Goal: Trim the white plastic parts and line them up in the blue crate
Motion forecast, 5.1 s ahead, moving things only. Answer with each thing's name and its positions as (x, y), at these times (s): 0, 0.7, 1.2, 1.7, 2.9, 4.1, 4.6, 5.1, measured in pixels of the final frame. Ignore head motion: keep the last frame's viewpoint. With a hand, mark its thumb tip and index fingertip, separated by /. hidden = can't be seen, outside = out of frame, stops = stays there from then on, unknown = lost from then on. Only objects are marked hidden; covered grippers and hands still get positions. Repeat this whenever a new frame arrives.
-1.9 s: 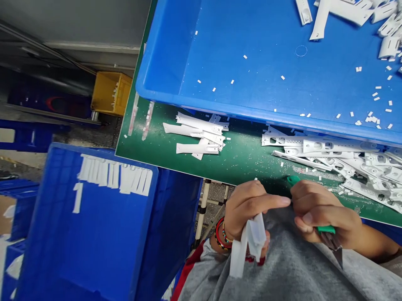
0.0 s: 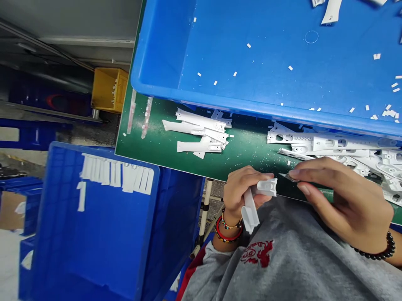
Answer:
green craft knife: (298, 179) (294, 193) (298, 197) (298, 197) (291, 191) (288, 188) (296, 194) (312, 185)
white plastic part: (267, 187) (268, 188) (273, 187) (274, 185) (196, 142) stops
white plastic part: (249, 212) (252, 211) (257, 210) (257, 209) (257, 183) (260, 185) (260, 189) (262, 192)
left hand: (273, 202)/(274, 179) (279, 207)/(277, 178) (283, 207)/(283, 178) (284, 206)/(281, 177) (264, 175)/(257, 186) (266, 175)/(257, 189) (269, 176)/(255, 190) (271, 181)/(259, 192)
right hand: (299, 185)/(290, 182) (296, 191)/(281, 199) (281, 194)/(292, 205) (285, 195)/(298, 207) (291, 199)/(276, 192) (285, 186)/(277, 181) (284, 196)/(272, 190) (296, 186)/(288, 182)

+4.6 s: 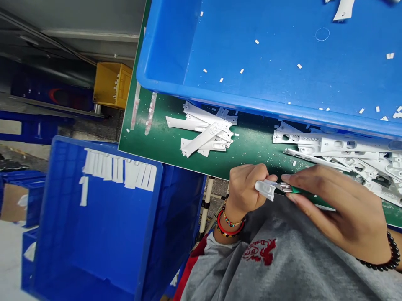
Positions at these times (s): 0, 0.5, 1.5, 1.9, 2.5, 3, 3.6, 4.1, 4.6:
green craft knife: (305, 195) (320, 187) (298, 203) (294, 206) (278, 194) (269, 186) (259, 157) (243, 136) (243, 136)
white plastic part: (266, 189) (267, 192) (265, 197) (268, 196) (272, 194) (202, 144) hidden hidden hidden
bunch of white plastic parts: (206, 129) (206, 129) (206, 129) (206, 129) (206, 129) (206, 129) (211, 128) (205, 125) (196, 118)
left hand: (276, 177)/(260, 190) (278, 181)/(264, 192) (273, 182)/(263, 194) (273, 179)/(264, 194) (274, 176)/(267, 194) (228, 157)/(200, 127) (214, 137)/(207, 121) (206, 132)/(201, 124) (196, 127)/(192, 125)
right hand: (291, 197)/(280, 190) (304, 187)/(296, 183) (294, 204)/(285, 197) (299, 206)/(288, 216) (274, 206)/(278, 207) (270, 191)/(245, 192) (252, 165)/(247, 168) (256, 177)/(253, 165) (284, 180)/(284, 171)

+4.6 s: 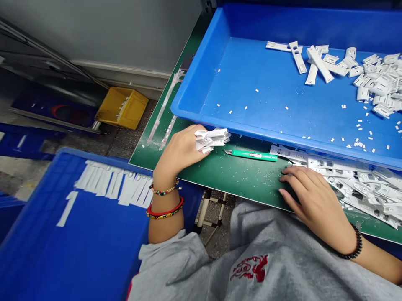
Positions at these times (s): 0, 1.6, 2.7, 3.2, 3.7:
bunch of white plastic parts: (210, 139) (268, 182) (254, 190) (271, 194) (260, 213)
left hand: (208, 146)/(205, 144) (268, 178)/(263, 165) (260, 173)/(258, 168) (271, 190)/(269, 172) (269, 181)/(265, 179)

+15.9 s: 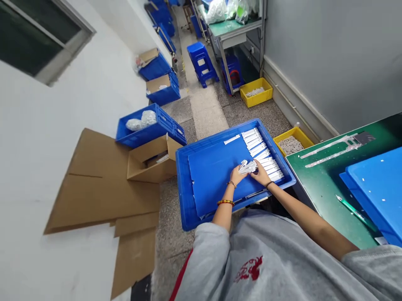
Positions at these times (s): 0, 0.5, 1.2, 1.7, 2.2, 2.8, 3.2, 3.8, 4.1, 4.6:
bunch of white plastic parts: (247, 167) (246, 166) (238, 163) (243, 166) (240, 177) stops
right hand: (250, 173)/(251, 159) (253, 166)/(255, 162) (251, 168)/(253, 168) (252, 172)/(251, 166) (245, 175)/(244, 167) (243, 173)/(245, 174) (240, 167)/(240, 164) (238, 145)/(239, 142) (240, 144)/(240, 141) (238, 159)/(238, 157)

